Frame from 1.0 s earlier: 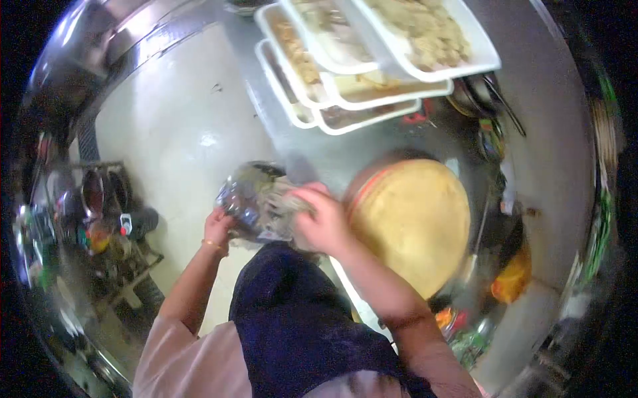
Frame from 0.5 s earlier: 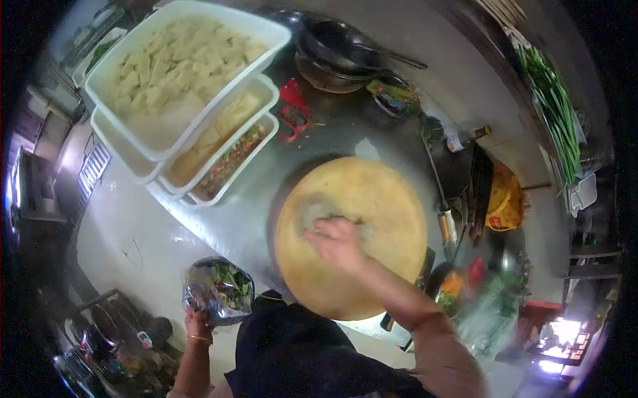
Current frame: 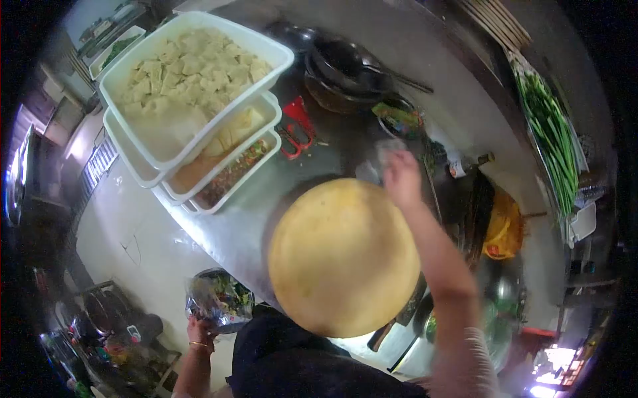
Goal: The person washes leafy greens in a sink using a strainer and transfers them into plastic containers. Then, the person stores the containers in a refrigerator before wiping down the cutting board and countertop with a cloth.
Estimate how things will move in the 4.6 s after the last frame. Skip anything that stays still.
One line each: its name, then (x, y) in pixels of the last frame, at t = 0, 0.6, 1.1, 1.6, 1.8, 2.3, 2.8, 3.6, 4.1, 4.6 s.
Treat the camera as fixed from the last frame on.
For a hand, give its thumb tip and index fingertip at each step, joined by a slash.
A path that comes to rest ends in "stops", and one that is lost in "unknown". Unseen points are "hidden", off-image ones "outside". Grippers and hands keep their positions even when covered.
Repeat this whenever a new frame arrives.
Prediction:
steel bowl of scraps and wrappers: (220, 300) (218, 301) (223, 305) (229, 313) (240, 314) (242, 329) (235, 313) (253, 335) (250, 327) (289, 345)
gray cleaning cloth: (387, 157) (333, 146) (427, 239) (401, 287) (388, 308) (432, 243) (461, 184) (419, 198) (435, 290) (410, 247)
red wrapper: (298, 111) (317, 149) (424, 249) (424, 249) (424, 249) (424, 249) (424, 249) (424, 249) (424, 249) hidden
left hand: (206, 321)/(200, 312) (209, 324)/(202, 316) (198, 320)/(207, 319) (215, 334)/(207, 323) (216, 328)/(222, 322) (234, 336)/(227, 327) (233, 325)/(226, 316) (243, 350)/(233, 339) (237, 350)/(227, 339) (273, 368)/(268, 361)
right hand: (389, 169)/(387, 153) (343, 160)/(337, 148) (414, 252)/(414, 244) (398, 296)/(395, 285) (395, 297)/(392, 292) (440, 156)/(448, 151) (459, 191)/(464, 186) (425, 185)/(434, 174) (442, 265)/(440, 261) (422, 259)/(427, 248)

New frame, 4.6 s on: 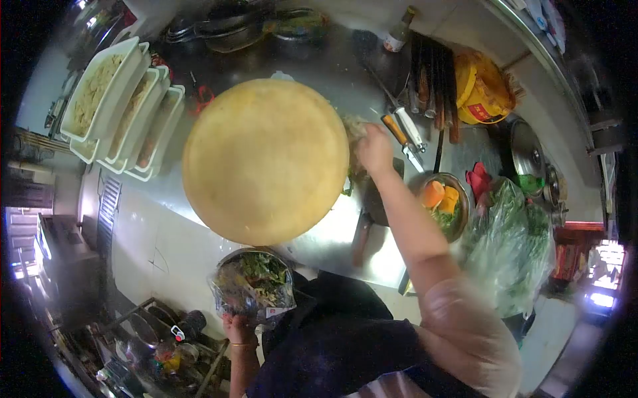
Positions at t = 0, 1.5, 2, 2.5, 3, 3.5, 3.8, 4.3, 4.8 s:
steel bowl of scraps and wrappers: (253, 284) (286, 285) (275, 287) (315, 129) (350, 65) stops
gray cleaning cloth: (356, 137) (295, 253) (366, 263) (372, 224) (391, 231) (388, 236) (372, 211) (349, 22) (372, 76)
cleaver with wooden handle: (373, 204) (373, 204) (373, 204) (373, 204) (427, 184) (408, 181) (381, 136) (325, 50) (308, 42)
red wrapper: hidden (303, 307) (278, 293) (331, 120) (359, 59) (354, 54) stops
left hand: (240, 312)/(236, 305) (279, 303)/(276, 293) (251, 310)/(249, 297) (301, 180)/(298, 158) (356, 74)/(358, 79) (397, 211)/(398, 206) (356, 190)/(355, 173) (317, 91)/(315, 78) (307, 49)/(303, 42)
right hand: (369, 142)/(368, 128) (293, 281)/(286, 266) (365, 279)/(366, 257) (362, 265)/(373, 240) (415, 256)/(426, 238) (398, 253)/(409, 233) (374, 230)/(378, 219) (346, 29)/(350, 28) (400, 56)/(379, 54)

